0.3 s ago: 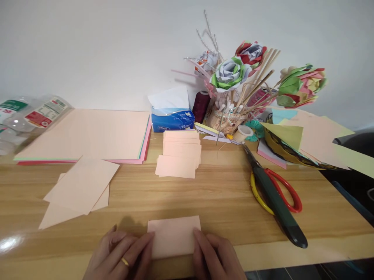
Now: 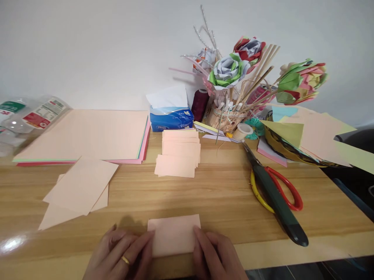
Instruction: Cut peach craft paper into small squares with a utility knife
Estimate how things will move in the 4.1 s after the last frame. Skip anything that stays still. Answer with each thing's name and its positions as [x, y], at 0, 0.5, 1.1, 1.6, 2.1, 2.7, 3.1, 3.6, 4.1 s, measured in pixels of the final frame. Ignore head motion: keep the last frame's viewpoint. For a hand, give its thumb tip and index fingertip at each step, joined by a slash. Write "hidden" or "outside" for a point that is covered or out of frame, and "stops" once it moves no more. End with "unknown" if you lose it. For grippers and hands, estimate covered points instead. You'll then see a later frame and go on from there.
dark green utility knife: [276, 198] [276, 198] [276, 198] [276, 198] [276, 198] [276, 198] [276, 198] [276, 198] [258, 186]
peach paper sheet: [174, 235] [174, 234] [175, 234] [174, 235] [173, 234] [173, 242] [173, 242] [145, 233] [149, 228]
left hand: [144, 243]/[152, 233] [143, 237]/[151, 229] [145, 234]/[150, 224] [154, 272]/[162, 258] [143, 260]/[152, 257] [133, 279]/[141, 279] [153, 250]/[177, 249] [142, 260]/[155, 230] [135, 254]/[152, 229]
right hand: [202, 244]/[194, 227] [202, 240]/[194, 228] outside/[162, 253] outside/[171, 255] [210, 276]/[193, 253] [200, 277]/[195, 257] outside/[179, 258] [224, 243]/[224, 218] [263, 201]/[268, 183]

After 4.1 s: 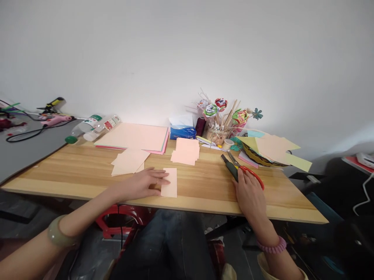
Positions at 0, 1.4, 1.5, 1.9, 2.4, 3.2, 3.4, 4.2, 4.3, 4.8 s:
dark green utility knife: [234, 172] [192, 213] [192, 212] [192, 207] [193, 202] [192, 196] [191, 194] [186, 184] [186, 183] [183, 176]
peach paper sheet: [169, 182] [170, 179] [170, 179] [170, 176] stops
left hand: [161, 192]/[170, 184] [175, 189]/[179, 175] [174, 188]/[178, 173] [173, 183]/[176, 169] [172, 181]/[174, 169] [172, 181]/[173, 169] [172, 181]/[174, 169] [172, 180]/[169, 165] stops
right hand: [236, 179]/[239, 169] [204, 234]/[194, 211] [202, 232]/[194, 209] [204, 224]/[193, 204] [204, 216]/[194, 199] [200, 209]/[192, 193] [200, 206]/[191, 191] [192, 194]/[187, 181] [192, 193]/[187, 180] [189, 185]/[184, 172]

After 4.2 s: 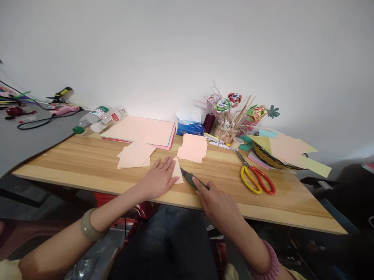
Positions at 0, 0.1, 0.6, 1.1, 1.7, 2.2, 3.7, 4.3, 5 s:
dark green utility knife: [193, 182] [193, 181] [190, 173] [188, 167] [238, 200] [264, 185] [260, 175] stops
peach paper sheet: [176, 170] [176, 170] [176, 171] [177, 171] [197, 168] [211, 165] [205, 163] [192, 149] [197, 156]
small peach paper rectangle: hidden hidden hidden hidden hidden [187, 152] [176, 146] stops
right hand: [199, 193]/[194, 178] [199, 192]/[194, 177] [196, 183]/[191, 170] [194, 177]/[190, 165] [248, 214]/[237, 195] [271, 202]/[268, 185] [205, 175]/[204, 162] [192, 161]/[191, 151] [201, 178]/[199, 167]

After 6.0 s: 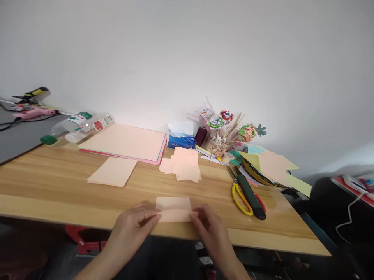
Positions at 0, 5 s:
peach paper sheet: [174, 210] [170, 201]
left hand: [159, 214]/[162, 217] [150, 222]/[157, 215]
right hand: [192, 214]/[191, 211] [166, 217]/[163, 203]

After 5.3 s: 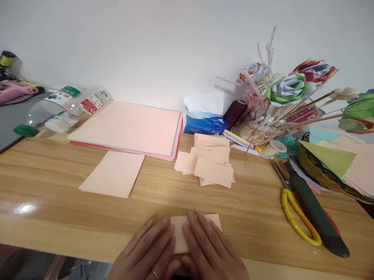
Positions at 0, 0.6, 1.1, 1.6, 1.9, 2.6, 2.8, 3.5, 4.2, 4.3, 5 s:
dark green utility knife: [313, 209] [313, 209] [313, 209] [313, 209] [313, 209] [308, 199] [299, 190] outside outside outside [207, 270]
peach paper sheet: [195, 233] [195, 239] [195, 239] [193, 245] [190, 242] [170, 236] [167, 229] [167, 226] [166, 230] [167, 227] [170, 220]
left hand: [171, 255]/[177, 244] [172, 259]/[179, 246] [180, 275]/[186, 241] [157, 260]/[196, 263] [154, 266]/[180, 258] outside/[174, 261] [173, 277]/[181, 242] [160, 254]/[172, 232] [169, 243]/[175, 218] [175, 242]/[182, 209] [177, 247]/[186, 207]
right hand: [185, 255]/[183, 226] outside/[185, 230] outside/[186, 230] outside/[207, 234] outside/[199, 245] [317, 223]/[323, 206] [311, 207]/[312, 201] outside outside outside outside

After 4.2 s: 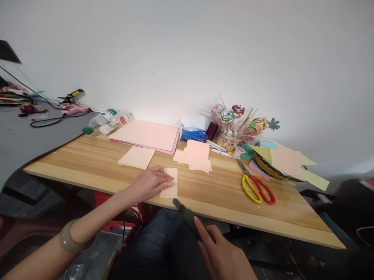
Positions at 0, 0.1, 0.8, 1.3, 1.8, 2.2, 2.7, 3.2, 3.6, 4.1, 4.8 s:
dark green utility knife: [191, 220] [191, 218] [193, 214] [192, 205] [191, 200] [189, 193] [186, 181] [187, 176] [210, 208] [251, 210] [251, 173]
peach paper sheet: [169, 183] [170, 182] [171, 181] [171, 177] [172, 177] [172, 177] [172, 177] [171, 177] [170, 178] [186, 156] hidden
left hand: [172, 185]/[175, 181] [174, 187]/[178, 175] [175, 192]/[181, 177] [175, 186]/[179, 170] [175, 186]/[177, 170] unknown
right hand: [204, 241]/[195, 219] [204, 239]/[196, 217] [206, 233]/[197, 213] [202, 221]/[195, 201] [200, 213]/[193, 196] [198, 206]/[193, 190] [193, 191]/[190, 178] [194, 186]/[192, 174] [224, 228]/[214, 206] [259, 226]/[253, 203] [249, 175]/[254, 169]

